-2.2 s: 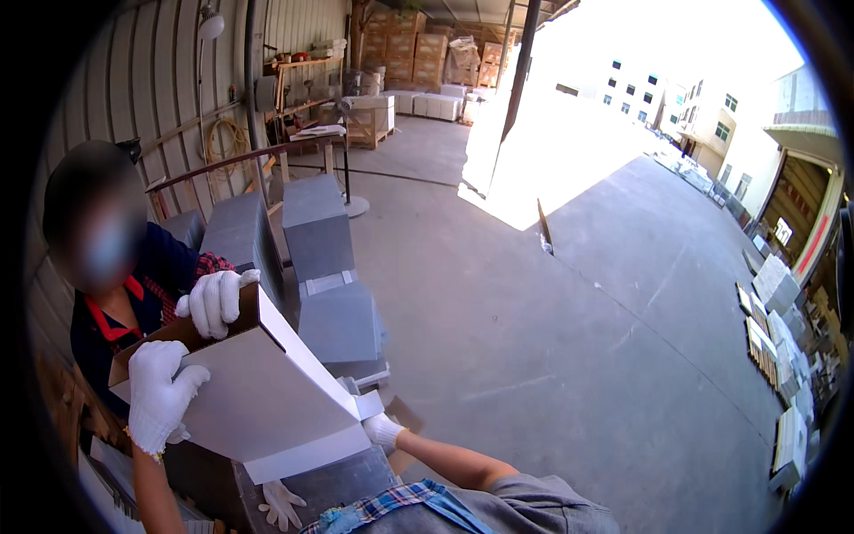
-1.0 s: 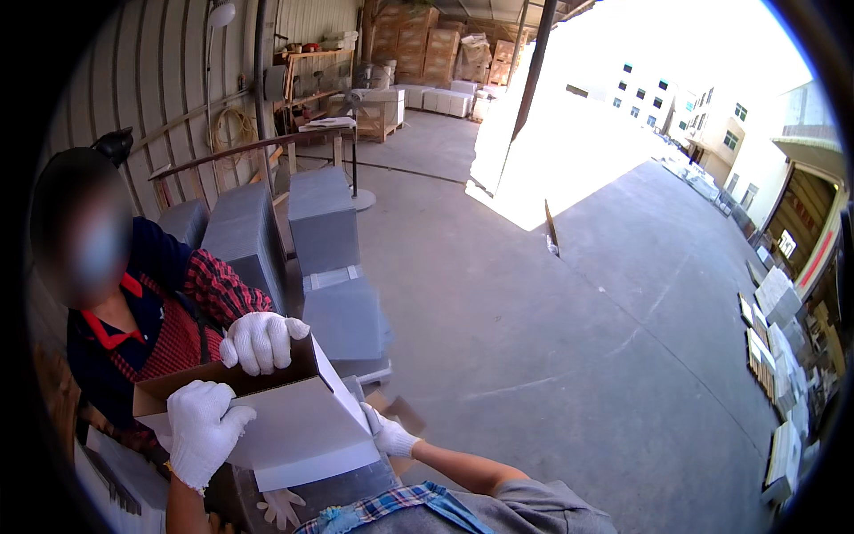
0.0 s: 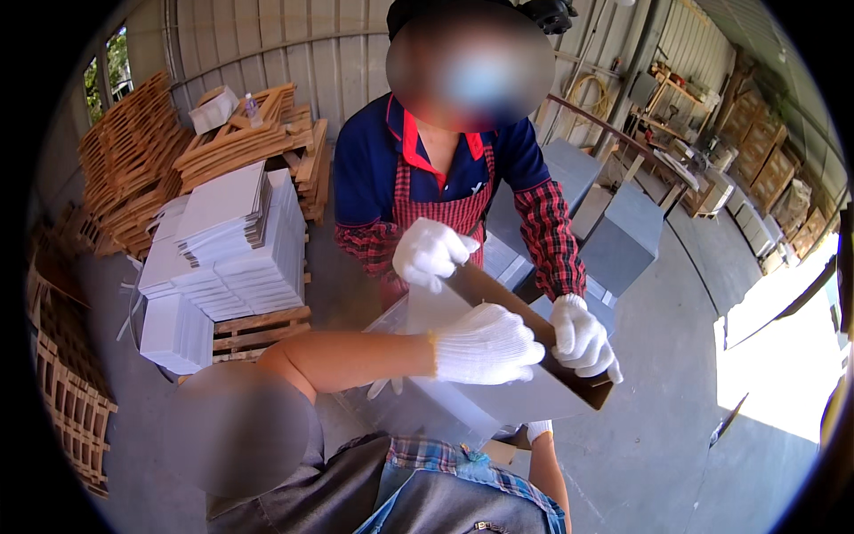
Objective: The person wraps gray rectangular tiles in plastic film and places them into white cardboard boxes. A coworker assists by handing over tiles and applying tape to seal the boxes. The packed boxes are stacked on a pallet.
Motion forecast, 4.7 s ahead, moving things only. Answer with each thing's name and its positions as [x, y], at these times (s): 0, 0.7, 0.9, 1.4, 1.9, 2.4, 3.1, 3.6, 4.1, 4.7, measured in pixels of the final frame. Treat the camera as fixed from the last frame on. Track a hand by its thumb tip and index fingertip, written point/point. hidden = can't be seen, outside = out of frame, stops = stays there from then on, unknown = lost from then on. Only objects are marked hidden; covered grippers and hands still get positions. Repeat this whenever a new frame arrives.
white cardboard box: [494, 358] [483, 379] [486, 381] [487, 385] [486, 381] [483, 382] [482, 387] [477, 385] [482, 383] [508, 379]
left hand: [516, 373]/[507, 359] [479, 384]/[470, 371] [478, 386]/[469, 373] [472, 379]/[463, 363] [463, 373]/[452, 360] [465, 380]/[454, 366] [464, 383]/[451, 371] [458, 384]/[445, 370] [464, 382]/[454, 368] [489, 377]/[482, 363]
right hand: [525, 392]/[525, 386] [544, 398]/[547, 384] [540, 397]/[543, 385] [547, 391]/[545, 389] [548, 393]/[548, 388] [547, 400]/[549, 393] [550, 416]/[551, 398] [537, 408]/[541, 393] [521, 398]/[533, 386] [552, 398]/[567, 384]

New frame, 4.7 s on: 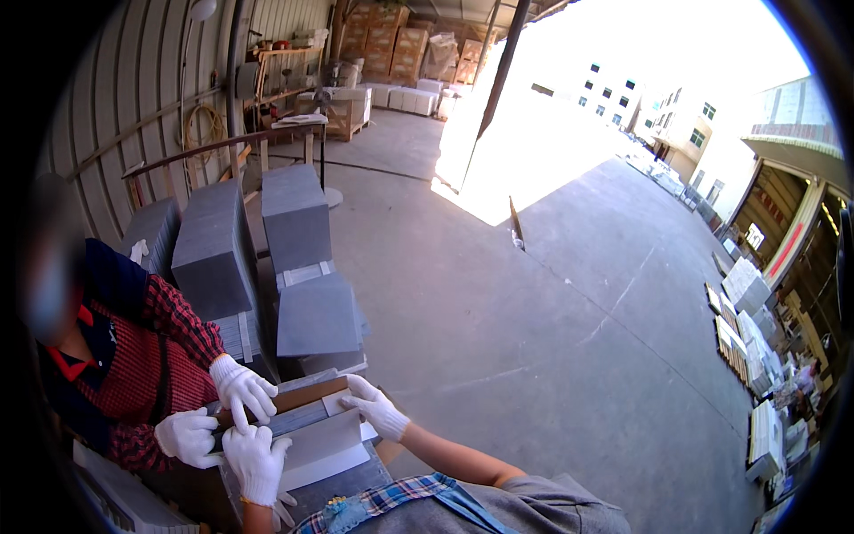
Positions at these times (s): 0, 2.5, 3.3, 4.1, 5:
left hand: [286, 447]/[267, 447] [326, 434]/[297, 406] [331, 434]/[297, 414] [220, 433]/[219, 424] [223, 440]/[225, 437]
right hand: [343, 399]/[340, 374] [340, 391]/[340, 379] [345, 434]/[334, 390] stops

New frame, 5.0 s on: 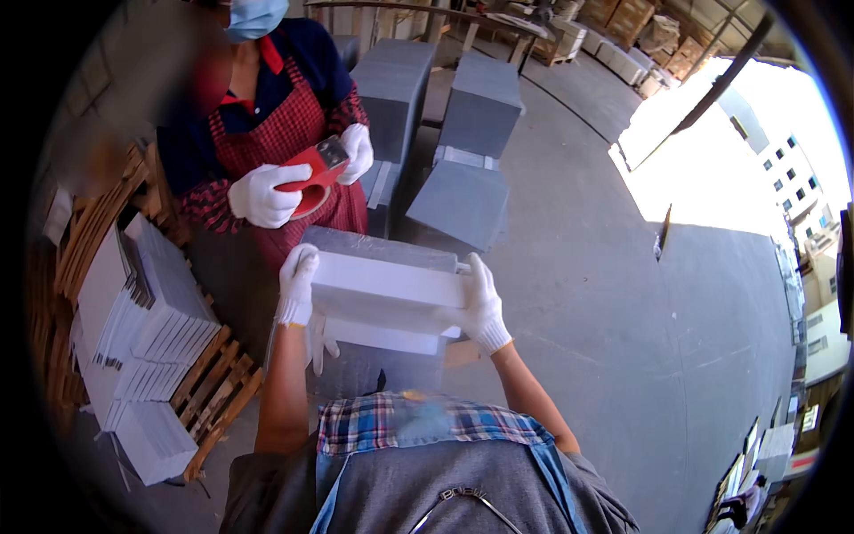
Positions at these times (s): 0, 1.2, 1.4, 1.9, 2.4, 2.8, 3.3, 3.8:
white cardboard box: [387, 296] [389, 300] [388, 302] [388, 298] [398, 296] [406, 288] [393, 281] [390, 282]
left hand: [309, 259]/[312, 257] [312, 250]/[315, 243] [310, 250]/[314, 243] [309, 250]/[313, 244] [314, 252]/[321, 249] [325, 268]/[325, 258] [458, 270]/[440, 251] [460, 273]/[440, 261]
right hand: [437, 312]/[470, 255] [445, 336]/[455, 323] [446, 340]/[454, 329] [466, 321]/[477, 303] [454, 302]/[486, 259] [457, 292]/[481, 253] [449, 284]/[474, 249] [445, 293]/[473, 257]

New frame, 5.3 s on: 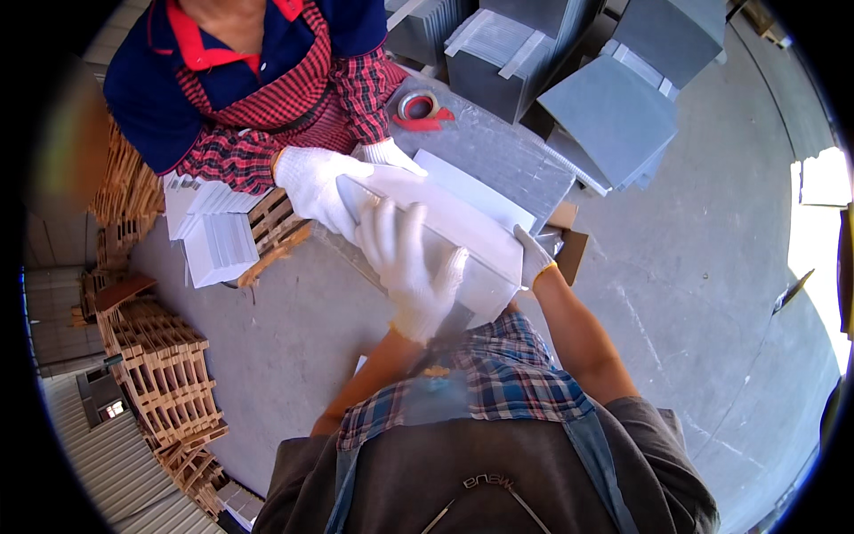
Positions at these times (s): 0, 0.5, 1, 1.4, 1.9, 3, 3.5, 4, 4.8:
white cardboard box: [447, 247] [420, 261] [418, 197] [453, 181] [412, 213] [391, 248] [399, 261] [381, 270] [384, 250]
plastic-wrapped bundle of gray tiles: hidden hidden hidden [460, 168] [410, 205] hidden hidden hidden hidden
left hand: [464, 252]/[421, 215] [394, 315]/[394, 307] [411, 274]/[438, 262] [460, 254]/[480, 270] [392, 245]/[405, 229] [375, 219]/[382, 233] [400, 247]/[389, 219] [395, 299]/[395, 232] [408, 271]/[414, 236]
right hand: [517, 222]/[492, 230] [507, 227]/[492, 233] [476, 213]/[494, 191] [470, 278]/[504, 244] [483, 311]/[499, 272] [420, 293]/[414, 267] [434, 283]/[452, 236] [398, 299]/[431, 261] [407, 285]/[426, 271]

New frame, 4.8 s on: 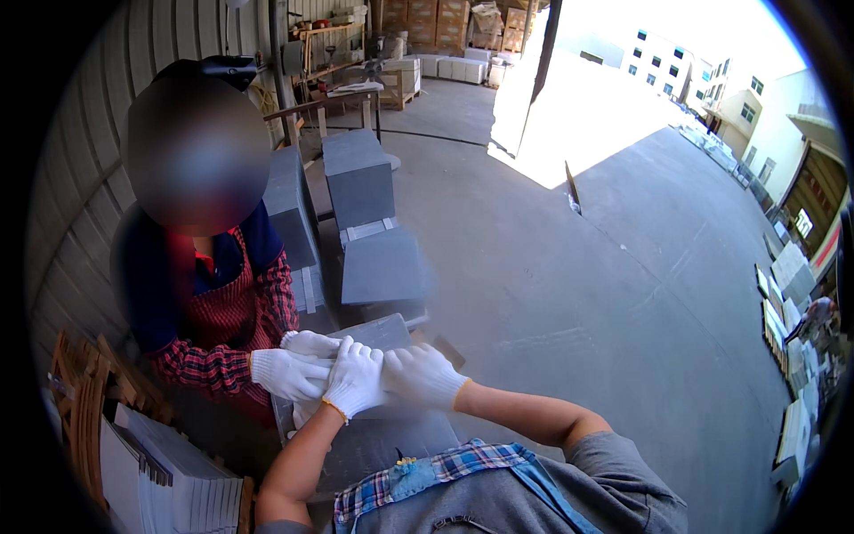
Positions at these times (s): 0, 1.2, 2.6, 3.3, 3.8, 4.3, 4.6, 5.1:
white cardboard box: [367, 384] [370, 387] [358, 390] [348, 393] [352, 390] [363, 389] stops
left hand: [390, 388]/[373, 363] [381, 395]/[368, 365] [347, 362]/[318, 348] [290, 356]/[293, 354] stops
right hand: [397, 381]/[397, 363] [388, 396]/[394, 364] [388, 386]/[402, 355] [387, 391]/[399, 361] [394, 365]/[404, 358] [444, 350]/[431, 348] [444, 397]/[439, 400] [425, 404]/[427, 388]

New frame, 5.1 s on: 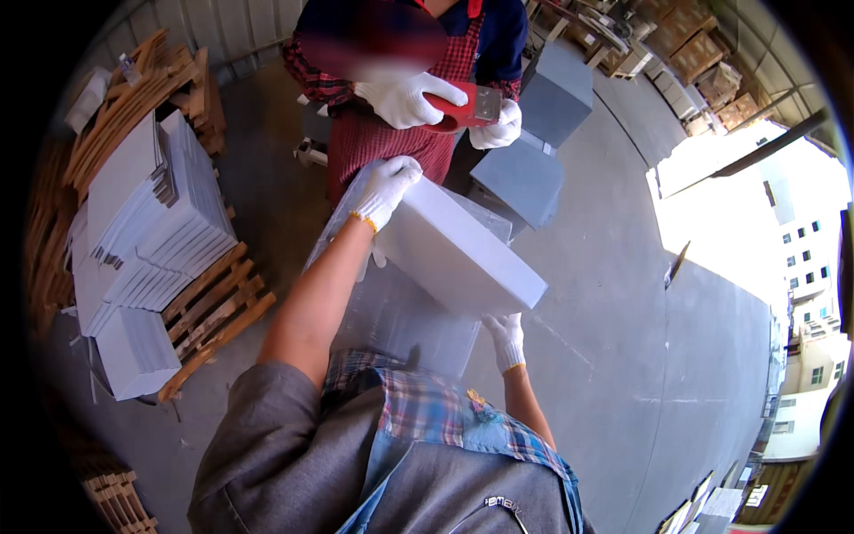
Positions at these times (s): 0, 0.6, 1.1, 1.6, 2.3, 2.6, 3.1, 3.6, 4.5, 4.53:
white cardboard box: [458, 250] [458, 255] [458, 256] [461, 257] [452, 250] [459, 254] [463, 241] [464, 248] [471, 237] [466, 239]
left hand: [416, 173]/[421, 174] [419, 168]/[423, 167] [416, 167]/[421, 166] [415, 166]/[421, 165] [388, 158]/[398, 157] [353, 178]/[370, 175] [531, 295]/[537, 263] [521, 272]/[502, 254] [534, 249]/[509, 243] [536, 246]/[510, 241]
right hand: [486, 314]/[496, 302] [481, 328]/[487, 319] [475, 344]/[479, 337] [490, 341]/[494, 333] [494, 294]/[551, 262] [496, 296]/[532, 267] [502, 290]/[532, 266] [494, 296]/[530, 268] [510, 295]/[538, 257] [510, 295]/[538, 256]

